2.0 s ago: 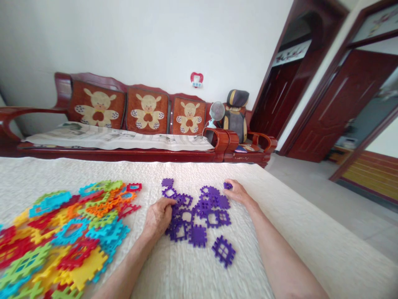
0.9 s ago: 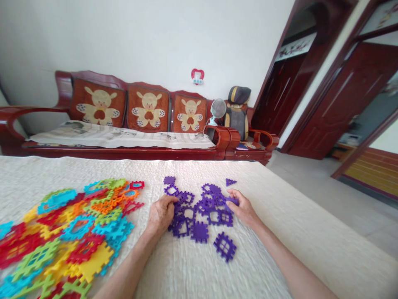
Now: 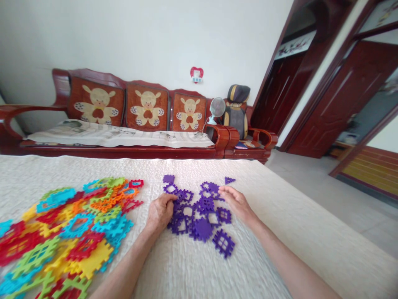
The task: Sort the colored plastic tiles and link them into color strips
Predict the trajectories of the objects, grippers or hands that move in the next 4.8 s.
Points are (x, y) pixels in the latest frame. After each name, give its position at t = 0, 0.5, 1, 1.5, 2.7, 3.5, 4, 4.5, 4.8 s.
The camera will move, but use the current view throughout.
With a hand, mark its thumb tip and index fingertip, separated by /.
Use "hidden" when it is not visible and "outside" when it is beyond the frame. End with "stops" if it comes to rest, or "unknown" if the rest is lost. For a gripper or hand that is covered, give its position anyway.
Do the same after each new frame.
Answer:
purple triangle tile: (219, 198) (229, 196) (230, 195) (230, 179) (229, 180) (228, 180) (228, 180) (228, 180) hidden
small purple window tile: (224, 215) (224, 215) (224, 215) (224, 215) (224, 215) (224, 215) (225, 214) (231, 196) (230, 180)
right hand: (223, 195)/(220, 191) (234, 199)/(227, 191) (226, 198)/(231, 194) (228, 182)/(229, 174) (224, 182)/(229, 174) (227, 190)/(224, 186) (229, 224)/(217, 206) (230, 201)/(230, 186) (228, 183)/(232, 173)

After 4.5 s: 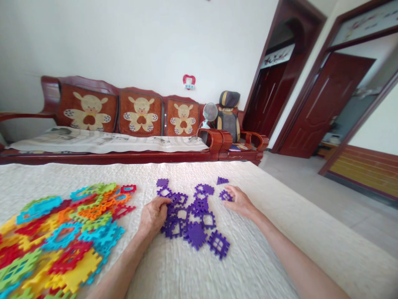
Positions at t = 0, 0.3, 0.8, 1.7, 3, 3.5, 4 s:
small purple window tile: (226, 196) (224, 181) stops
small solid purple tile: (208, 189) (208, 189) (208, 189) (208, 189) (208, 189) (209, 186) (214, 197)
right hand: (225, 201)/(224, 187) (222, 184)/(226, 174) (222, 184)/(227, 176) (217, 184)/(227, 175) (222, 184)/(227, 176) (214, 189)/(207, 184) (217, 193)/(212, 188)

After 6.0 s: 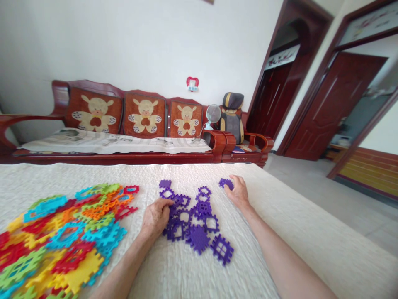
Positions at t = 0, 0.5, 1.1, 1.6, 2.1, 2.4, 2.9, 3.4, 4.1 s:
purple open frame tile: (205, 191) (203, 192) (214, 191) (213, 193) (230, 182) (230, 185) stops
right hand: (226, 186)/(227, 177) (213, 198)/(202, 191) (219, 191)/(214, 183) (210, 196)/(214, 188) (229, 185)/(232, 174) (229, 189)/(232, 179) (228, 189)/(231, 179) (205, 195)/(205, 193) (201, 200)/(203, 201)

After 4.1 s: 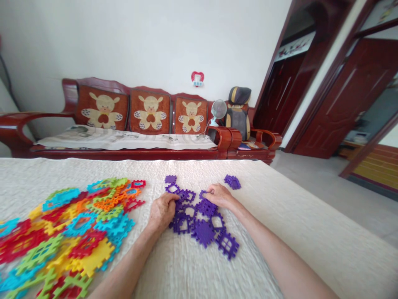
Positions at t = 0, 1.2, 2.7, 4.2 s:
purple open frame tile: (204, 194) (213, 184) (237, 183) (235, 184)
right hand: (206, 195)/(208, 196) (216, 188)/(215, 190) (235, 185)/(241, 177) (218, 208)/(216, 209)

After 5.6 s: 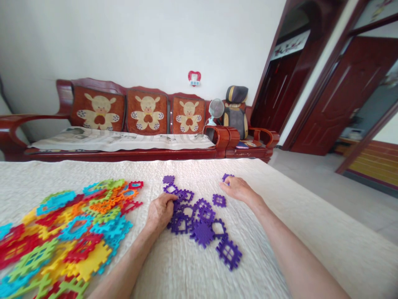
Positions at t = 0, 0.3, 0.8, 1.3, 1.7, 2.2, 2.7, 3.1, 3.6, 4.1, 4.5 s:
small purple window tile: (219, 200) (215, 197) (237, 181) stops
purple open frame tile: (218, 228) (218, 228) (218, 228) (218, 228) (218, 228) (218, 228) (218, 228) (218, 228) (220, 229) (231, 208) (230, 209)
left hand: (169, 201)/(177, 198) (170, 201)/(177, 198) (170, 201)/(177, 198) (170, 201)/(177, 198) (170, 201)/(177, 198) (168, 201)/(177, 198) (162, 207)/(170, 198) (162, 201)/(167, 195) stops
right hand: (219, 184)/(223, 187) (210, 201)/(217, 193) (235, 182)/(239, 174) (233, 184)/(238, 177) (232, 184)/(238, 176) (231, 193)/(227, 187) (229, 211)/(222, 209) (228, 212)/(223, 211) (224, 225)/(221, 221) (236, 206)/(234, 197) (226, 213)/(232, 203)

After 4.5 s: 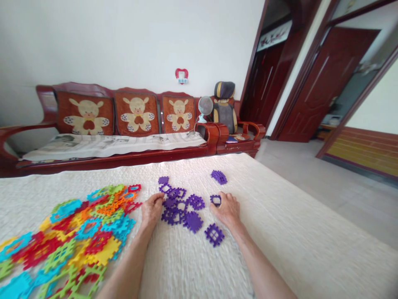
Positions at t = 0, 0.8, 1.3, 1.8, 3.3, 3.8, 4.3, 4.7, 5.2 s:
purple open frame tile: (216, 200) (223, 179) (223, 179) (223, 179) (221, 178) (221, 178) (221, 178) (221, 178) hidden
small purple cutout tile: (197, 203) (197, 203) (197, 203) (197, 203) (206, 192) (209, 193) (211, 192) (212, 191) (216, 183)
right hand: (213, 204)/(218, 195) (223, 183)/(228, 176) (223, 184)/(227, 177) (223, 184)/(227, 178) (207, 191)/(204, 189) (208, 199)/(207, 188) (210, 197)/(211, 187) (210, 196)/(214, 190) (216, 187)/(218, 181)

